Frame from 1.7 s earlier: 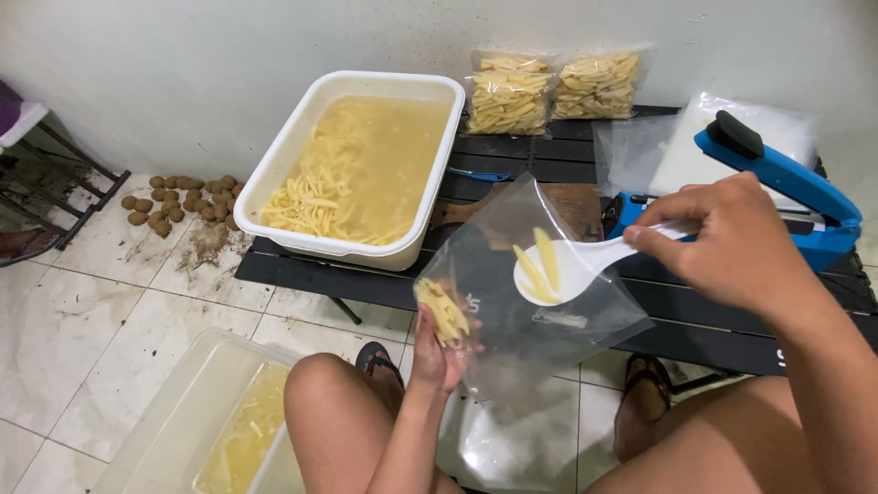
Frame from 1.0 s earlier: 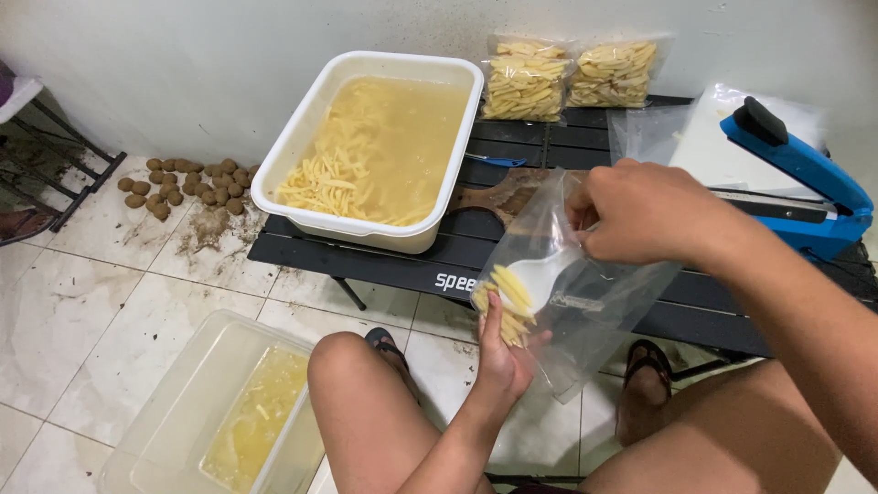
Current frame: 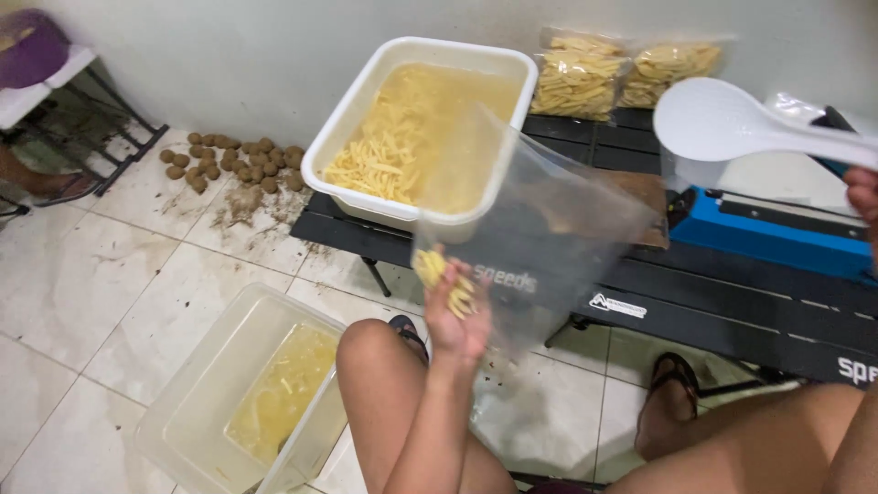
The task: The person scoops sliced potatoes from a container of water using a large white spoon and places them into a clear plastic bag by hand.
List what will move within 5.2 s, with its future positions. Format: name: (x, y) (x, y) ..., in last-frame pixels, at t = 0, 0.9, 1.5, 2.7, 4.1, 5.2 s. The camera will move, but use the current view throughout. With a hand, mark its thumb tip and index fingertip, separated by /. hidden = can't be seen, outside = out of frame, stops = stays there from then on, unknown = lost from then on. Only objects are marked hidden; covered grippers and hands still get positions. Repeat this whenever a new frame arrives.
large white plastic spoon: (541, 174) (471, 104) (443, 127) (442, 156) (446, 166) (436, 174)
clear plastic bag with a few potato slices: (519, 233) (270, 186) (274, 178) (274, 176) (290, 179) (286, 183)
left hand: (449, 269)/(438, 247) (291, 240)/(272, 218) (257, 233)/(269, 223) (252, 228)/(276, 223) (269, 237)/(285, 226) (266, 238)/(285, 233)

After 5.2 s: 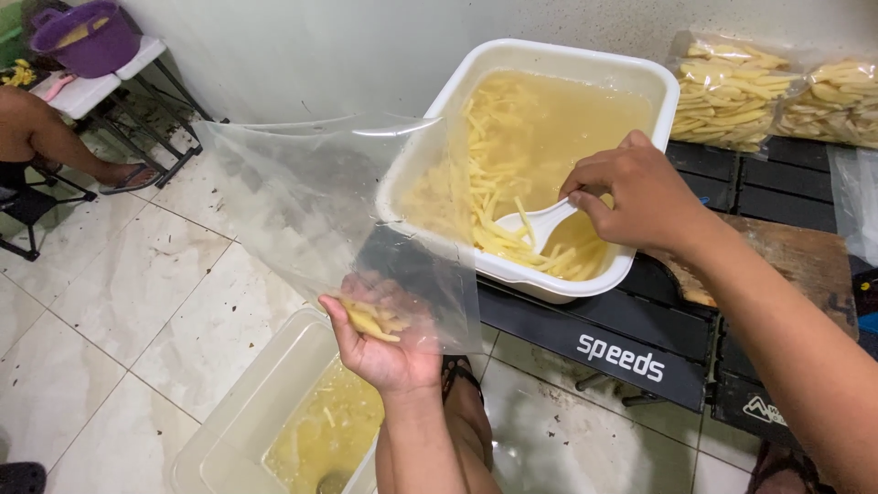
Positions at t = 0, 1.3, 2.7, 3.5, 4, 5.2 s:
large white plastic spoon: (543, 222) (539, 219) (550, 229) (537, 217) (541, 212) (791, 276)
clear plastic bag with a few potato slices: (359, 231) (360, 230) (388, 226) (393, 217) (386, 217) (566, 325)
spoonful of thin potato strips: hidden hidden (522, 246) (504, 235) (511, 230) (725, 266)
left hand: (331, 300)/(354, 294) (327, 296)/(355, 289) (333, 288)/(362, 272) (338, 287)/(349, 266) (335, 288)/(343, 266) (489, 331)/(452, 281)
right hand: (573, 199)/(572, 202) (581, 188)/(567, 198) (585, 200)/(586, 204) (577, 198)/(572, 204) (588, 190)/(580, 195) outside

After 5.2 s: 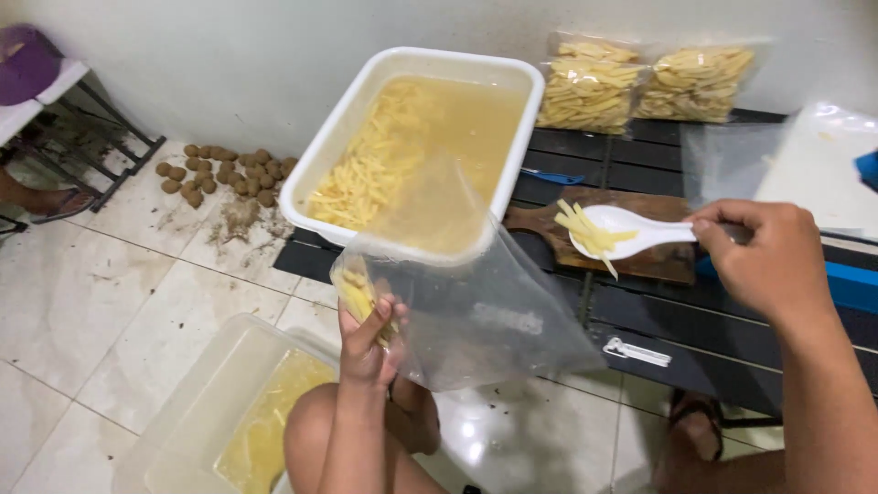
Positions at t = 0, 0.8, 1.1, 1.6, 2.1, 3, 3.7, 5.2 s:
large white plastic spoon: (637, 233) (740, 299) (684, 267) (479, 197) (460, 205) stops
clear plastic bag with a few potato slices: (460, 295) (519, 323) (496, 315) (349, 279) (335, 292) (473, 290) (617, 277) (640, 284)
spoonful of thin potato strips: (590, 231) (675, 296) (629, 260) (441, 196) (430, 205) (418, 209) stops
left hand: (388, 306)/(359, 266) (458, 321)/(437, 281) (440, 314)/(418, 263) (310, 312)/(326, 270) (292, 317)/(306, 274) (421, 298)/(393, 267) (551, 297)/(515, 282) (559, 297)/(539, 280)
right hand: (700, 226)/(692, 234) (822, 285)/(802, 298) (753, 267)/(739, 272) (522, 206)/(515, 198) (495, 207)/(492, 193) (538, 295)/(536, 292) (721, 288)/(730, 283) (721, 311)/(721, 313)

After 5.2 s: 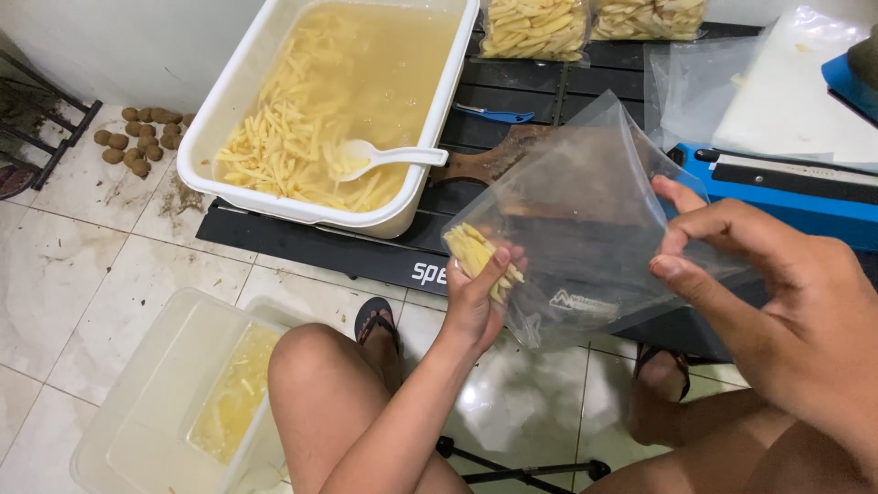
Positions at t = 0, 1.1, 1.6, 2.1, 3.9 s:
clear plastic bag with a few potato slices: (583, 233) (567, 289) (562, 257) (490, 251) (326, 375)
left hand: (503, 252)/(486, 234) (487, 276)/(495, 241) (455, 264)/(477, 251) (417, 258)/(499, 236) (230, 348)/(294, 286)
right hand: (658, 261)/(661, 263) (679, 435)/(605, 361) (621, 375)/(600, 355) (713, 270)/(675, 264) outside/(505, 458)

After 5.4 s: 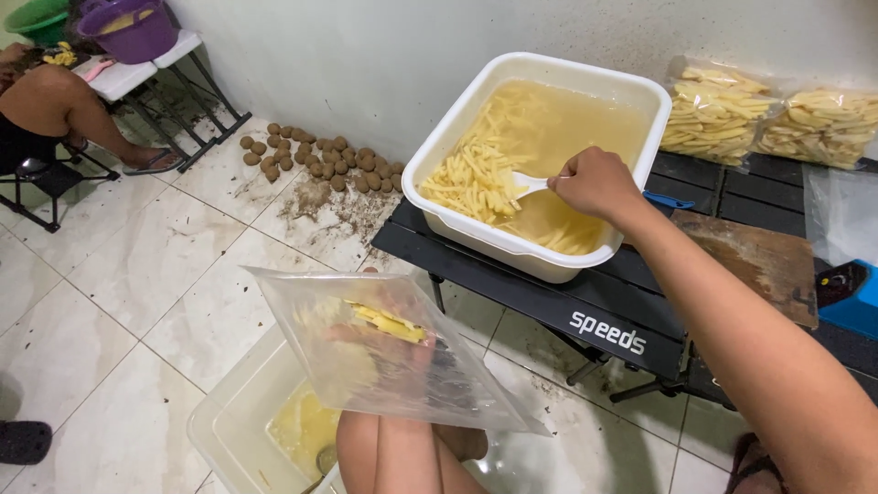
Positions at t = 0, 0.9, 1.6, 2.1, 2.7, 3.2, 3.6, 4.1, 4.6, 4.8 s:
large white plastic spoon: (530, 184) (546, 205) (563, 193) (545, 201) (552, 198) (542, 209) (539, 210) (564, 186) (663, 121) (657, 142)
clear plastic bag with a few potato slices: (384, 346) (401, 340) (395, 337) (409, 332) (412, 312) (417, 284) (424, 273) (435, 255) (494, 254) (513, 259)
spoonful of thick potato strips: hidden hidden hidden hidden hidden hidden hidden (530, 198) (619, 134) (605, 164)
left hand: (335, 334)/(370, 277) (360, 319)/(389, 285) (363, 310)/(388, 285) (347, 313)/(376, 290) (343, 307)/(387, 282) (342, 314)/(389, 288) (347, 302)/(395, 279) (353, 296)/(395, 254) (382, 291)/(436, 271) (399, 285)/(437, 261)
right hand: (556, 181)/(563, 195) (574, 197)/(576, 202) (589, 185)/(593, 186) (568, 197)/(571, 197) (578, 194)/(582, 187) (569, 209)/(571, 193) (570, 212)/(572, 196) (594, 188)/(594, 192) (715, 109)/(719, 119) (708, 127)/(703, 137)

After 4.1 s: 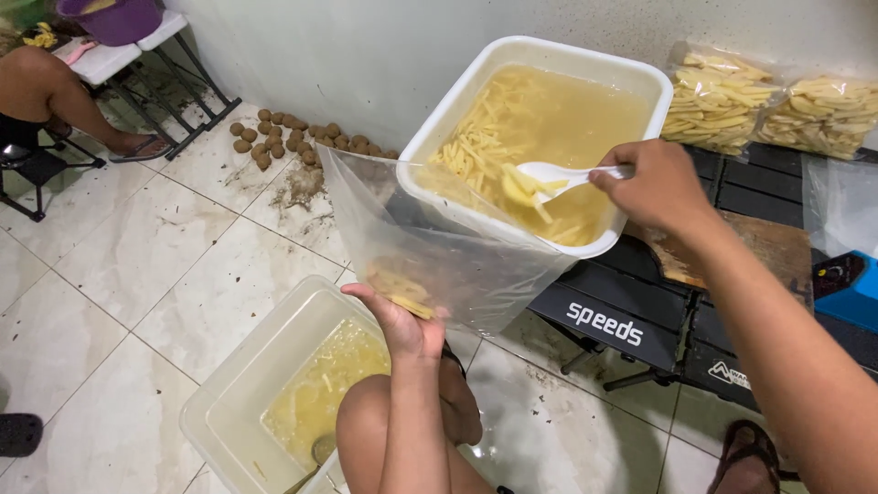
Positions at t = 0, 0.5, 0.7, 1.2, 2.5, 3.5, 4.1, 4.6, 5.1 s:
large white plastic spoon: (565, 177) (669, 109) (662, 131) (629, 161) (518, 229) (743, 100) (796, 247) (752, 246) (809, 257)
clear plastic bag with a few potato slices: (432, 247) (493, 246) (512, 251) (519, 249) (528, 250) (468, 228) (572, 257) (710, 306) (745, 220)
spoonful of thick potato strips: (530, 189) (622, 123) (608, 154) (577, 190) (494, 283) hidden hidden hidden hidden
left hand: (349, 290)/(391, 247) (379, 285)/(433, 263) (395, 279)/(434, 253) (411, 273)/(444, 255) (440, 279)/(468, 256) (429, 262)/(459, 231) (518, 265)/(573, 225) (603, 276)/(622, 258) (625, 262)/(670, 247)
right hand: (595, 179)/(595, 183) (723, 98)/(726, 108) (716, 117)/(710, 127) (668, 148)/(670, 157) (548, 191)/(545, 187) (871, 127)/(848, 91) outside/(863, 247) (783, 272)/(779, 285) (778, 315)/(790, 314)

